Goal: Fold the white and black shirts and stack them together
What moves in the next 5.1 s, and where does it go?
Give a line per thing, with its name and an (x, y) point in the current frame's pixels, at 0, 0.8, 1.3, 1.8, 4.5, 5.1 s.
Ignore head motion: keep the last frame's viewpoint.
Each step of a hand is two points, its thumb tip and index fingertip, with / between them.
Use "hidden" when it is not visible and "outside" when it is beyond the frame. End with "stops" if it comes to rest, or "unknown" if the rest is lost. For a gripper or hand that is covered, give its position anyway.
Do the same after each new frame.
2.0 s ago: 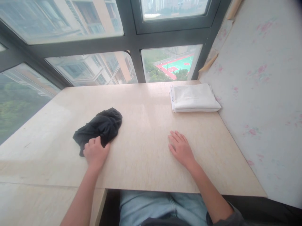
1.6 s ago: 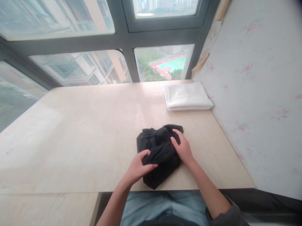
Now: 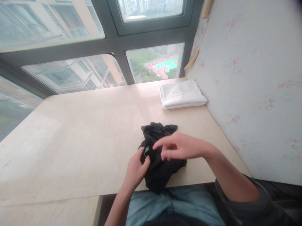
black sleeveless shirt: (161, 162) (163, 160) (139, 148) (141, 155) hidden (124, 132)
left hand: (149, 156)/(150, 151) (148, 169)/(152, 170) (108, 150)/(110, 141) (105, 163)/(111, 144) unknown
right hand: (163, 154)/(152, 149) (147, 136)/(141, 139) (166, 100)/(154, 100) (178, 119)/(164, 118) unknown

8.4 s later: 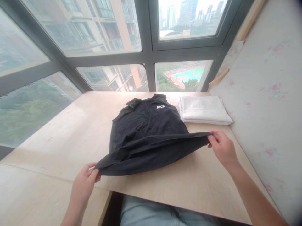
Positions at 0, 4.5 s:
black sleeveless shirt: (149, 137) (146, 146)
right hand: (208, 135)/(207, 134) (205, 172)/(202, 173)

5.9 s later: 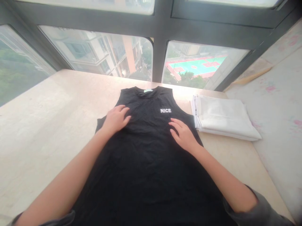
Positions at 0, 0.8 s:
left hand: (129, 116)/(128, 109) (177, 177)/(175, 155)
right hand: (171, 130)/(168, 124) (166, 115)/(166, 108)

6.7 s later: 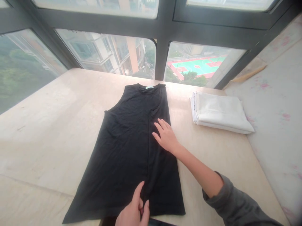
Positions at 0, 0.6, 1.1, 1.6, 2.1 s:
black sleeveless shirt: (134, 151) (134, 151) (140, 147) (139, 148) (134, 149)
left hand: (142, 201)/(143, 184) (150, 130)/(146, 122) (154, 113)/(150, 113) (148, 112)/(147, 112) (163, 145)/(163, 133)
right hand: (154, 134)/(154, 125) (166, 197)/(158, 180) (168, 199)/(160, 185) (168, 199)/(161, 185) (174, 190)/(163, 179)

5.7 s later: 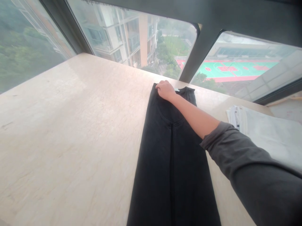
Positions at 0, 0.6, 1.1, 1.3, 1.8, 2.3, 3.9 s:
black sleeveless shirt: (171, 154) (168, 166) (168, 166) (168, 166) (173, 182) (197, 216) (178, 162)
right hand: (159, 89)/(156, 90) (164, 96)/(156, 90) (207, 209)/(193, 195) outside outside unknown

